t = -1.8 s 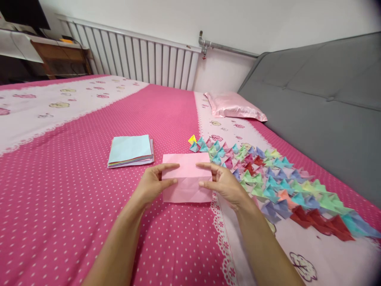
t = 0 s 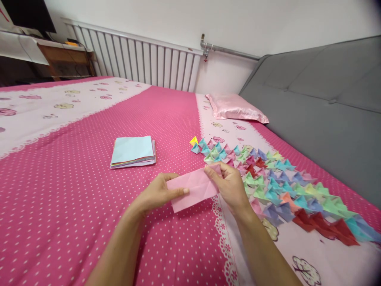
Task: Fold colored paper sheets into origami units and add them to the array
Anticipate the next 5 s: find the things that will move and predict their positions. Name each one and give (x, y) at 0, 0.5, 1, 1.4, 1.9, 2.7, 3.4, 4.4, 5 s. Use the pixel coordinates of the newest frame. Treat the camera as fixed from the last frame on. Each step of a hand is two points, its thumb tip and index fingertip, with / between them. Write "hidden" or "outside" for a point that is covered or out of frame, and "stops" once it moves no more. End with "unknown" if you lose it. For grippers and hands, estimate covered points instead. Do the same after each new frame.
pink paper sheet: (193, 189) (191, 218) (194, 206) (205, 199) (195, 211) (190, 186) (185, 189) (191, 180) (193, 183)
left hand: (190, 190)/(188, 191) (197, 203)/(195, 216) (197, 197)/(186, 213) (197, 203)/(194, 219) (201, 208)/(203, 214) (196, 188)/(193, 188) (192, 183)/(191, 189) (189, 176)/(189, 183) (189, 179)/(189, 185)
right hand: (207, 168)/(206, 171) (196, 186)/(197, 189) (201, 174)/(205, 183) (213, 166)/(215, 176) (202, 173)/(207, 184) (199, 175)/(197, 166) (192, 182)/(187, 177) (199, 173)/(197, 172) (201, 171)/(195, 171)

